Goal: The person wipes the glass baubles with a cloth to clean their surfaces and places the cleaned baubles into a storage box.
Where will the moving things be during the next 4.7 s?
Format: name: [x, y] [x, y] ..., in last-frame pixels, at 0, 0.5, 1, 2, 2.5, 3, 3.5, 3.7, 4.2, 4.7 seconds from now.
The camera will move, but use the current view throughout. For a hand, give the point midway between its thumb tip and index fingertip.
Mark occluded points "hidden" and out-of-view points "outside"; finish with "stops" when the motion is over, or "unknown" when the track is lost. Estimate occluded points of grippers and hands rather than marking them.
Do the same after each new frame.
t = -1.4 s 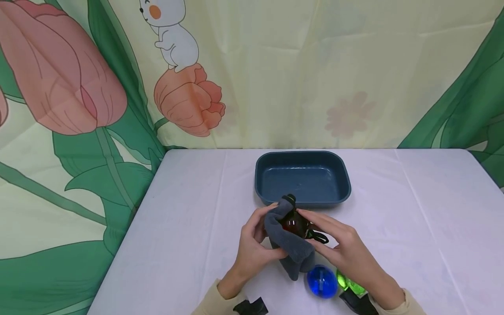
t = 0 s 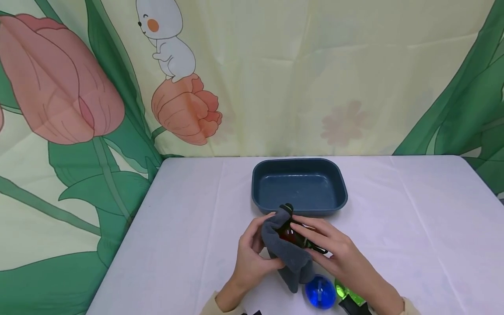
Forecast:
dark gray cloth: [287, 252] [285, 251] [287, 253] [284, 249] [283, 247] [283, 247] [281, 245] [281, 244] [276, 243] [270, 248]
red glass bauble: [291, 234] [293, 235] [295, 236] [292, 232] [294, 231] [296, 231] [298, 227] [298, 225] [297, 216] [292, 196]
left hand: [284, 234] [282, 234] [285, 236] [282, 231] [281, 231] [282, 232] [280, 230] [279, 229] [273, 229] [266, 235]
right hand: [300, 241] [302, 239] [301, 238] [302, 236] [302, 233] [302, 233] [305, 231] [304, 230] [302, 219] [296, 200]

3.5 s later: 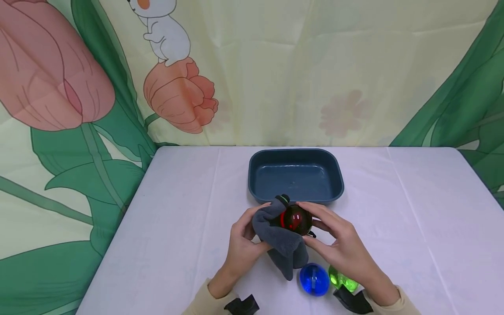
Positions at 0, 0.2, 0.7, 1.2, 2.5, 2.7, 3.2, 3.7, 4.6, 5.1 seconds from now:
dark gray cloth: [278, 238] [278, 237] [273, 236] [267, 241] [262, 245] [261, 246] [261, 245] [263, 243] [259, 245] [258, 245]
red glass bauble: [296, 220] [296, 219] [295, 210] [291, 189] [277, 179] [278, 179] [275, 179] [274, 181] [269, 191] [269, 191]
left hand: [278, 222] [276, 222] [270, 222] [263, 227] [258, 231] [257, 232] [258, 232] [260, 231] [255, 233] [254, 233]
right hand: [303, 224] [302, 223] [301, 212] [294, 192] [276, 177] [277, 177] [274, 176] [275, 169] [288, 181] [302, 207]

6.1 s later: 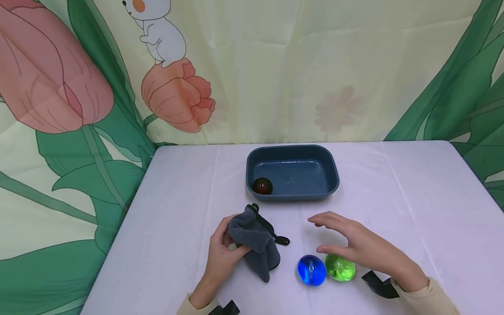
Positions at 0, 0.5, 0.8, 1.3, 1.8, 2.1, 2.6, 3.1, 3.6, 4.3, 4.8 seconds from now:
dark gray cloth: [255, 241] [255, 241] [255, 242] [255, 242] [254, 242] [254, 241] [253, 242] [257, 237] [268, 232] [277, 223] [281, 220]
blue glass bauble: [312, 270] [312, 270] [312, 270] [311, 269] [308, 261] [307, 253] [304, 239] [298, 224] [293, 215] [285, 207] [289, 202]
left hand: [250, 230] [250, 230] [250, 231] [250, 231] [248, 230] [248, 230] [248, 230] [252, 227] [266, 221] [276, 211] [280, 206]
right hand: [314, 237] [307, 253] [306, 264] [305, 272] [302, 266] [303, 260] [301, 243] [296, 229] [292, 216] [285, 206] [288, 200]

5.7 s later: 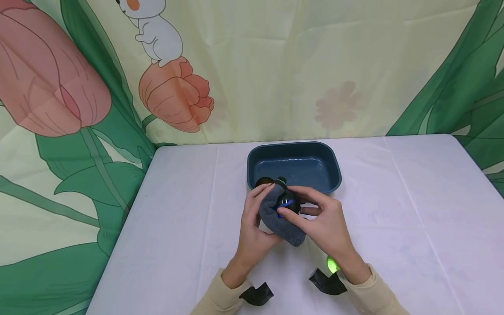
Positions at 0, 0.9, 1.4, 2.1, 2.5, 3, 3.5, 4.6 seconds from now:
right hand: [287, 201] [292, 205] [293, 217] [298, 216] [297, 211] [295, 212] [294, 211] [299, 205]

